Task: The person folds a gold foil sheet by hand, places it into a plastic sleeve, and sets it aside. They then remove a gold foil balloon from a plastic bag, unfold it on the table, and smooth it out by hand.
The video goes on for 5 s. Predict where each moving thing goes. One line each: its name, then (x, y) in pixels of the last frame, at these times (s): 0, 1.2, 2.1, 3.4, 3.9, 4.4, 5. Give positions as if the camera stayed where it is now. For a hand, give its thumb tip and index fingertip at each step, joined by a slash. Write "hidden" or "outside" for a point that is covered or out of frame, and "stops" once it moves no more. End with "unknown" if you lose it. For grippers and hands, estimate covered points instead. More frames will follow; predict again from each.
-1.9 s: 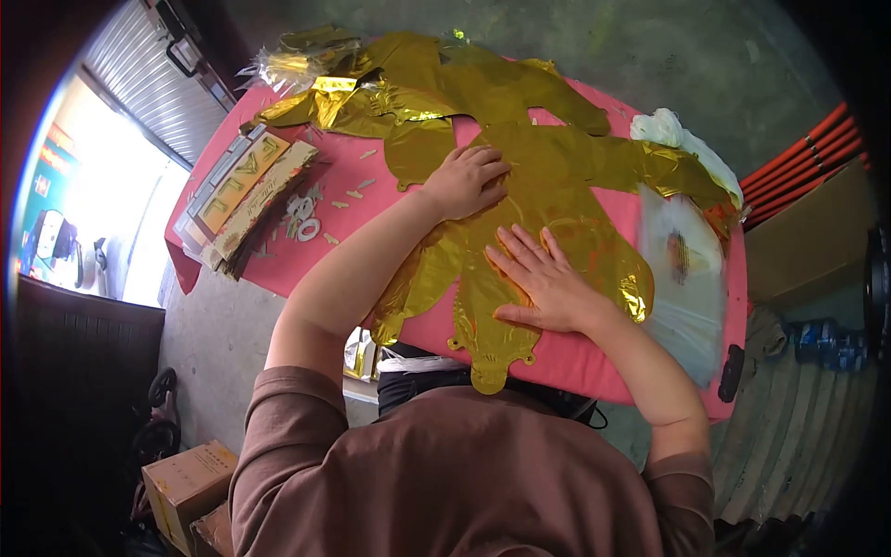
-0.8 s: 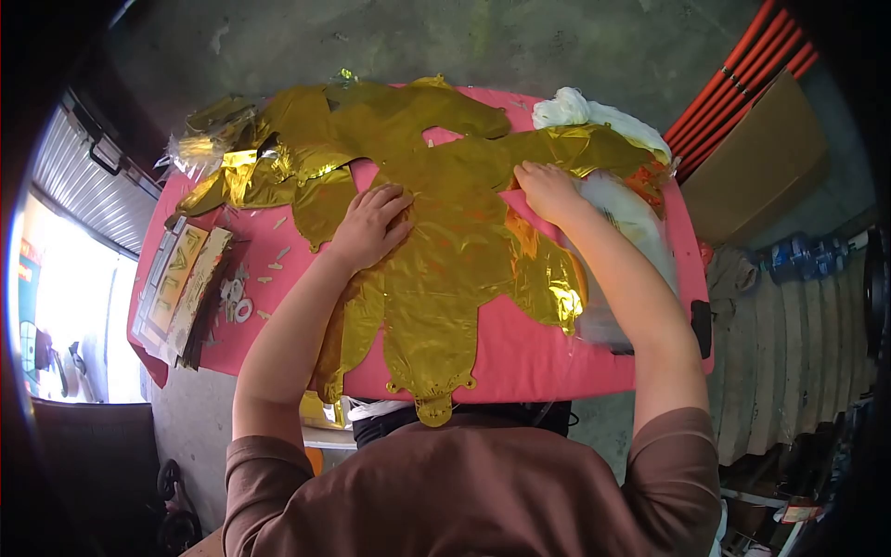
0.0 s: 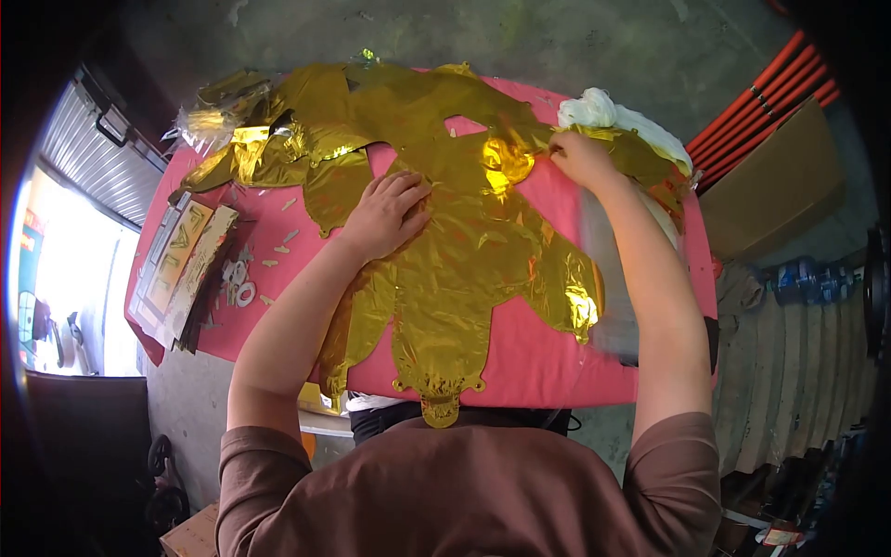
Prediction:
small oblong gold foil piece: (613, 150) (592, 150) (631, 53) (458, 290) (456, 287) stops
right hand: (554, 151)/(556, 145) (506, 148)/(516, 152) outside (425, 264)/(440, 208) unknown

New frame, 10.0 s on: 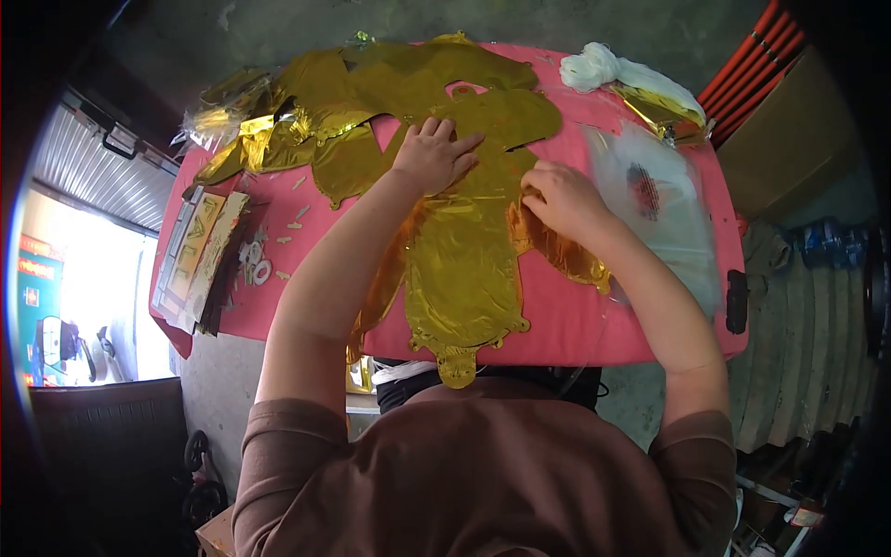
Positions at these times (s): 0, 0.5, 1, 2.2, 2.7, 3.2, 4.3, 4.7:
left hand: (472, 159)/(479, 133) (474, 159)/(479, 133) (475, 157)/(479, 132) (395, 305)/(398, 289) (395, 313)/(401, 301) (394, 313)/(402, 302) (395, 323)/(398, 310) (380, 242)/(380, 224)
right hand: (527, 200)/(531, 188) (527, 232)/(526, 224) (526, 256)/(522, 244) unknown

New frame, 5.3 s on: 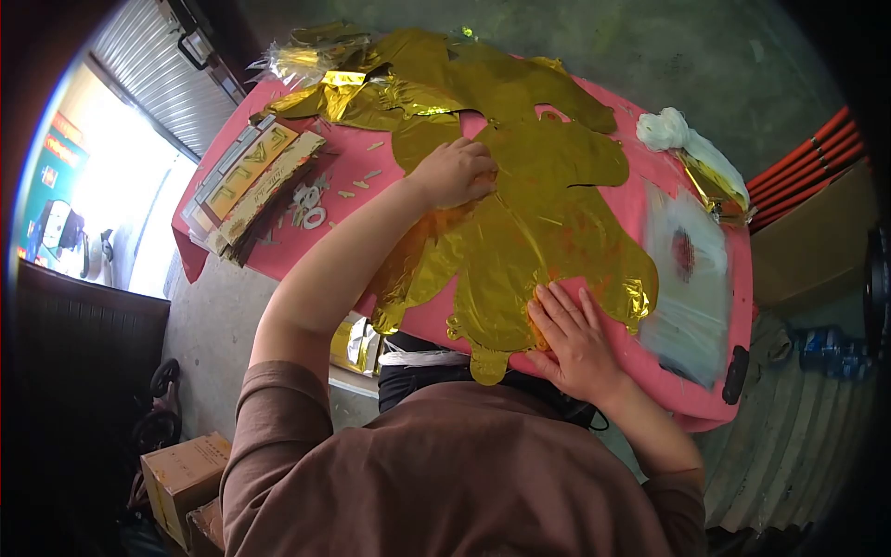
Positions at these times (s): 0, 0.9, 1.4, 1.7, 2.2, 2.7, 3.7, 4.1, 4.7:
large leaf-shaped gold foil balloon: (512, 209) (511, 209) (513, 203) (516, 201) (518, 201) (514, 208) (526, 200) stops
left hand: (491, 189)/(493, 173) (488, 184)/(492, 168) (481, 153)/(486, 140) (482, 152)/(488, 139) (515, 165)/(521, 152) (515, 167)/(520, 151) (537, 168)/(542, 155) (541, 175)/(544, 155) (541, 177)/(553, 156)
right hand: (530, 354)/(534, 303) (506, 370)/(501, 356) (506, 368)/(504, 356) (507, 367)/(505, 357) (507, 368)/(505, 358) (507, 369)/(504, 357) (504, 372)/(506, 361) (614, 245)/(629, 228) (599, 204)/(593, 180)

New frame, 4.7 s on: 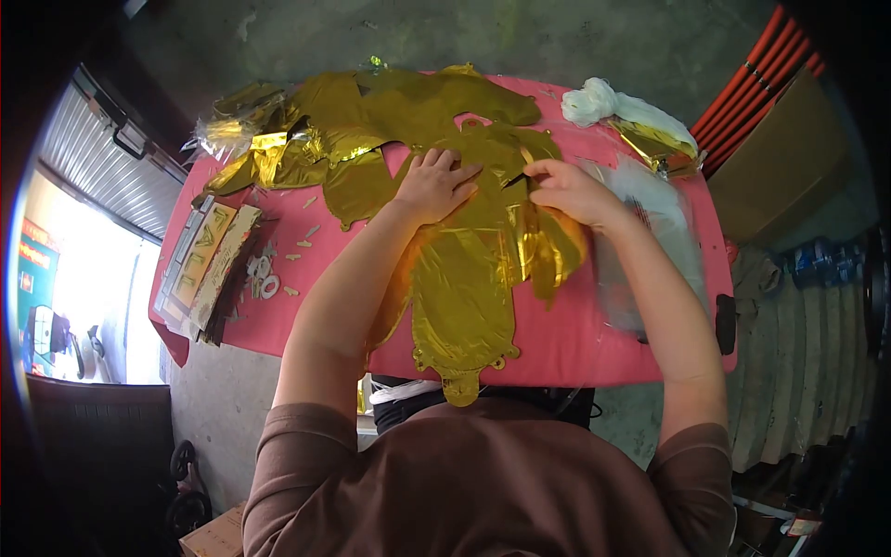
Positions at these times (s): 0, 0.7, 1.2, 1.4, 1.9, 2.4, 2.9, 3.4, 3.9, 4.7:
large leaf-shaped gold foil balloon: (466, 212) (454, 222) (451, 226) (451, 227) (451, 234) (448, 234) (447, 234) (447, 230) (442, 226) (438, 225)
left hand: (471, 189)/(479, 165) (463, 185)/(471, 169) (445, 184)/(461, 167) (445, 184)/(458, 173) (441, 190)/(456, 174) (447, 184)/(461, 173) (447, 179)/(462, 164) (445, 177)/(461, 159) (452, 169)/(466, 147) (456, 173)/(464, 147)
right hand: (531, 202)/(522, 177) (487, 194)/(493, 165) (493, 194)/(492, 163) (483, 231)/(488, 193) (463, 208)/(470, 182) (508, 249)/(500, 213) (492, 259)/(493, 219) (462, 274)/(467, 225) (460, 279)/(463, 229) (452, 228)/(471, 183)

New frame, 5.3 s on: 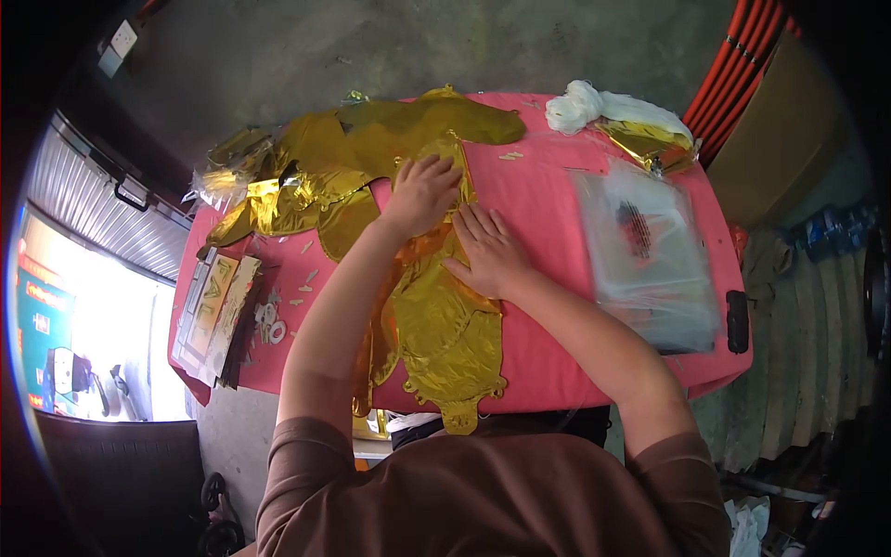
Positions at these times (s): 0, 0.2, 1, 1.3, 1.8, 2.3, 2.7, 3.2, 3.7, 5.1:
left hand: (450, 190)/(459, 169) (457, 198)/(466, 173) (459, 200)/(463, 171) (461, 199)/(466, 170) (469, 199)/(475, 171) (474, 200)/(481, 172) (427, 191)/(427, 180) (416, 240)/(416, 225) stops
right hand: (447, 261)/(461, 212) (447, 260)/(461, 210) (463, 324)/(467, 268) unknown

